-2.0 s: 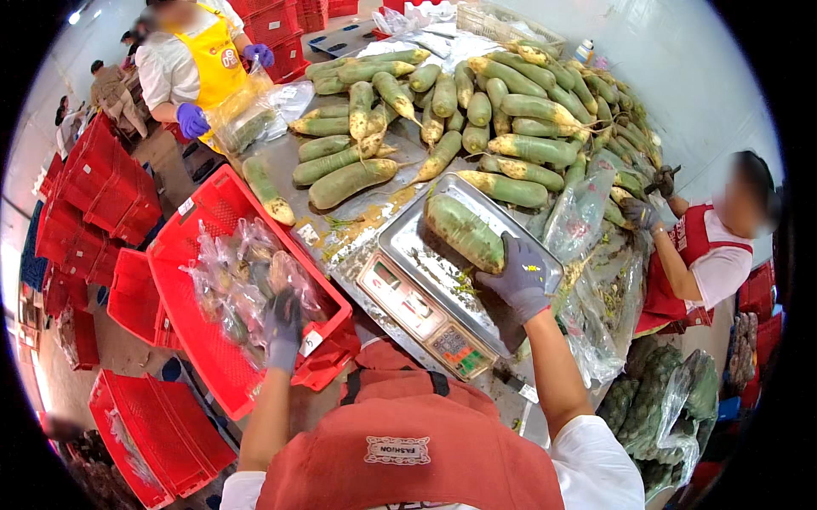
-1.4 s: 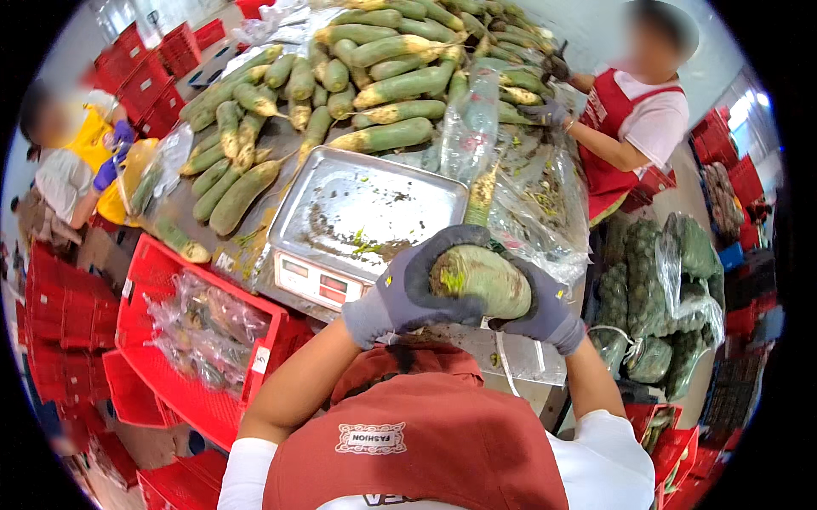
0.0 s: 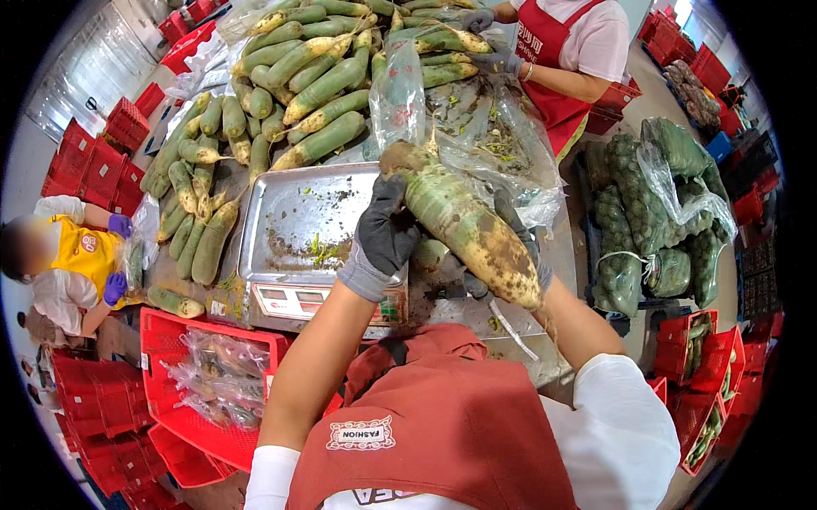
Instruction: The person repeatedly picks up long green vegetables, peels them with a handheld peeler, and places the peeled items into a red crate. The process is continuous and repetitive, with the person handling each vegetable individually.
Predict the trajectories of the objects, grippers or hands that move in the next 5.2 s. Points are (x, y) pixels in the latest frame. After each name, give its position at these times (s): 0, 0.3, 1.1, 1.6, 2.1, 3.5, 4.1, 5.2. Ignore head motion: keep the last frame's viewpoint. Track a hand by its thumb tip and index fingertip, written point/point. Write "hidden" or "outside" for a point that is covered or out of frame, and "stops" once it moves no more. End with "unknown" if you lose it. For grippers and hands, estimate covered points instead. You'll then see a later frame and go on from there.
large dirt-stained green radish: (466, 227) (461, 211) (521, 223) (529, 217) (335, 208) (394, 237) stops
small black-handled knife: (457, 289) (457, 289) (457, 289) (457, 289) (464, 291) (453, 170) (450, 209) (437, 226)
left hand: (395, 187)/(406, 168) (393, 212)/(374, 168) (460, 222)/(450, 194) (464, 267)/(481, 248) (268, 190)/(329, 163) (382, 217)/(394, 198) (370, 218)/(397, 202) (347, 214)/(399, 202)
right hand: (507, 195)/(456, 209) (545, 209)/(496, 199) (601, 226)/(573, 193) (601, 229)/(578, 178) (477, 305)/(473, 280) (447, 196)/(477, 184) (446, 231)/(475, 205) (441, 237)/(470, 218)

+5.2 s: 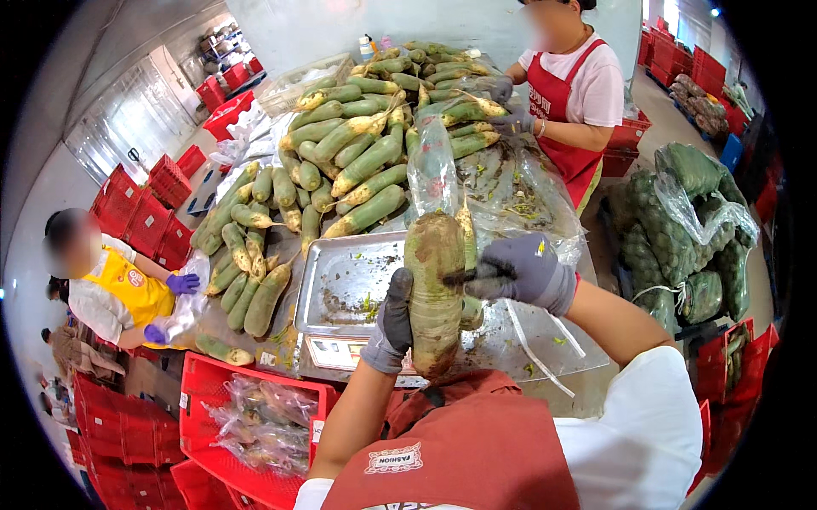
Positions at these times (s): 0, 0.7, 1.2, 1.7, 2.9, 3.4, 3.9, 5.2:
large dirt-stained green radish: (434, 293) (435, 280) (394, 276) (343, 300) (236, 279) (238, 292) (238, 292) hidden
slender green radish: (470, 255) (470, 255) (470, 255) (470, 255) (470, 255) (470, 255) (452, 250) (356, 272)
small black-handled knife: (470, 275) (471, 281) (510, 290) hidden hidden (516, 328) stops
left hand: (397, 271)/(438, 260) (432, 280)/(423, 250) (336, 260)/(386, 241) (271, 303)/(299, 269) (322, 439)/(319, 446) (310, 443)/(310, 449) (308, 442)/(309, 449) (312, 425)/(312, 434)
right hand: (473, 284)/(496, 268) (474, 295)/(497, 275) (510, 311)/(513, 304) (496, 322)/(491, 307) (261, 299)/(249, 277) (465, 220)/(474, 211) (476, 261)/(473, 259) (460, 192)/(458, 178)

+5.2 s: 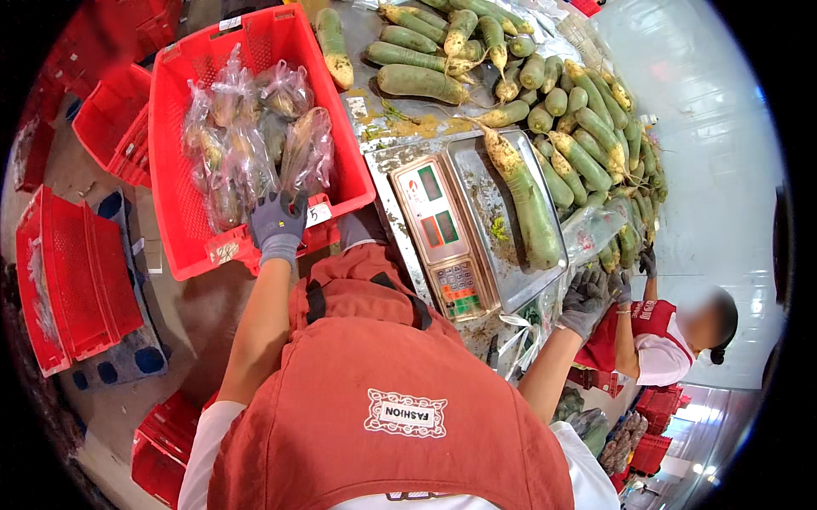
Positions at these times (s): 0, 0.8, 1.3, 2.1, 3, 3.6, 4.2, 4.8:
slender green radish: (526, 198) (526, 198) (519, 188) (488, 37) stops
large clear plastic bag: (585, 242) (585, 242) (585, 242) (585, 242) (585, 242) (585, 242) (585, 242) (560, 284)
left hand: (303, 194)/(287, 197) (300, 196)/(285, 203) (302, 199)/(287, 204) (299, 222)/(288, 217) (295, 188)/(278, 195) (279, 185)/(263, 193) (270, 187)/(254, 194) (252, 197)/(239, 205)
right hand: (600, 277)/(603, 267) (589, 267)/(594, 254) (519, 243)/(546, 217) (482, 46)/(500, 61) (480, 413)/(491, 388) (512, 414)/(521, 396) (528, 337)/(533, 336) (568, 199)/(570, 204)

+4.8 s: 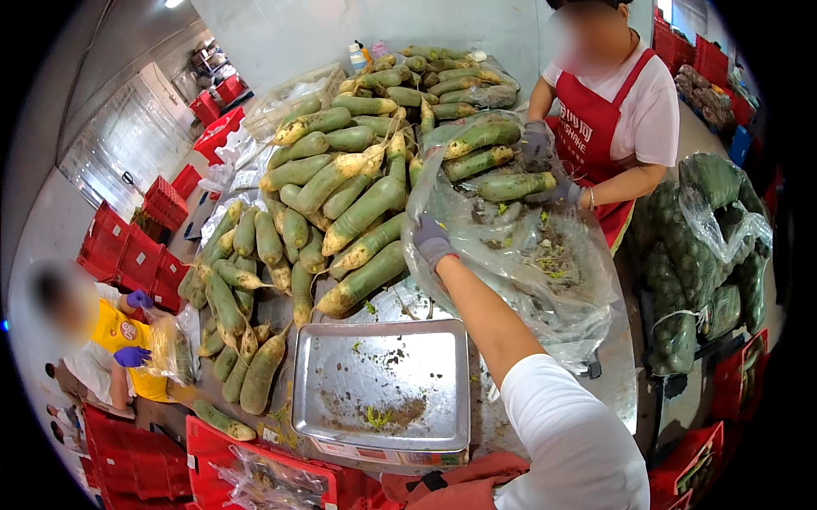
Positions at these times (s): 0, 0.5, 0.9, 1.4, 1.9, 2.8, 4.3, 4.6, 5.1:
green radish with muddy yellow tip: (483, 136) (483, 136) (483, 136) (483, 136) (483, 136) (516, 248) (393, 333) (377, 335) (395, 380)
left hand: outside (319, 492)/(324, 497) (315, 489)/(318, 493) outside outside (322, 507)/outside (324, 494)/(329, 500) stops
right hand: (410, 226)/(421, 216) (470, 290)/(470, 275) (463, 207)/(457, 199) (460, 195)/(459, 184) (470, 184)/(480, 169) (579, 255)/(555, 241) (478, 337)/(471, 307) (408, 375)/(390, 331) (434, 420)/(432, 384)

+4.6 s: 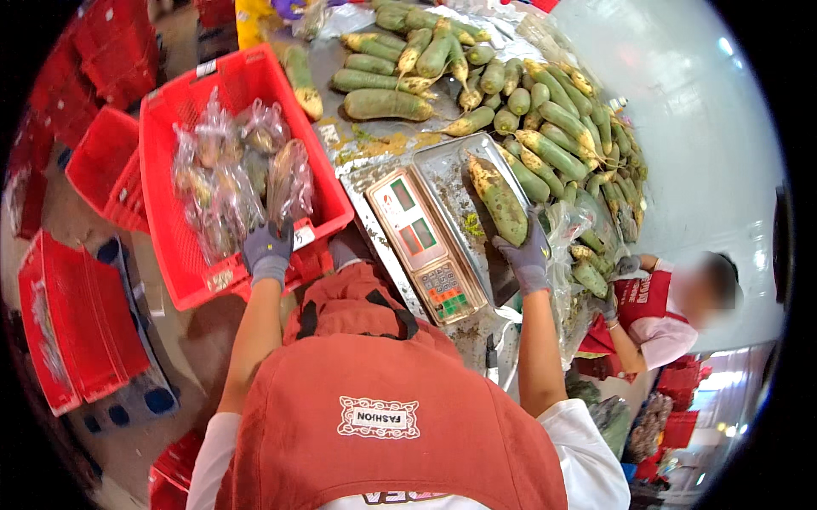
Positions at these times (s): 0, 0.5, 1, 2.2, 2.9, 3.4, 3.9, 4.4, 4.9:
green radish with muddy yellow tip: (499, 200) (525, 231) (533, 266) (577, 285) (583, 302) (544, 241) (528, 257) (536, 299) (535, 293)
small black-handled knife: (492, 358) (492, 358) (492, 358) (492, 358) (492, 358) (492, 358) (487, 362) (619, 307) (589, 318)
left hand: (289, 220)/(274, 231) (278, 222)/(264, 234) (267, 219)/(253, 231) (269, 215)/(253, 225) (278, 213)/(266, 207) (557, 194)/(583, 242) (540, 246)/(539, 264) (534, 336)/(545, 281) (532, 334)/(542, 278)
right hand: (497, 238)/(525, 211) (528, 273)/(572, 256) (563, 312)/(533, 276) (575, 317)/(563, 276) (576, 353)/(558, 303) (602, 326)/(593, 302) (481, 367)/(496, 360) (616, 314)/(614, 321) (587, 323)/(593, 334)

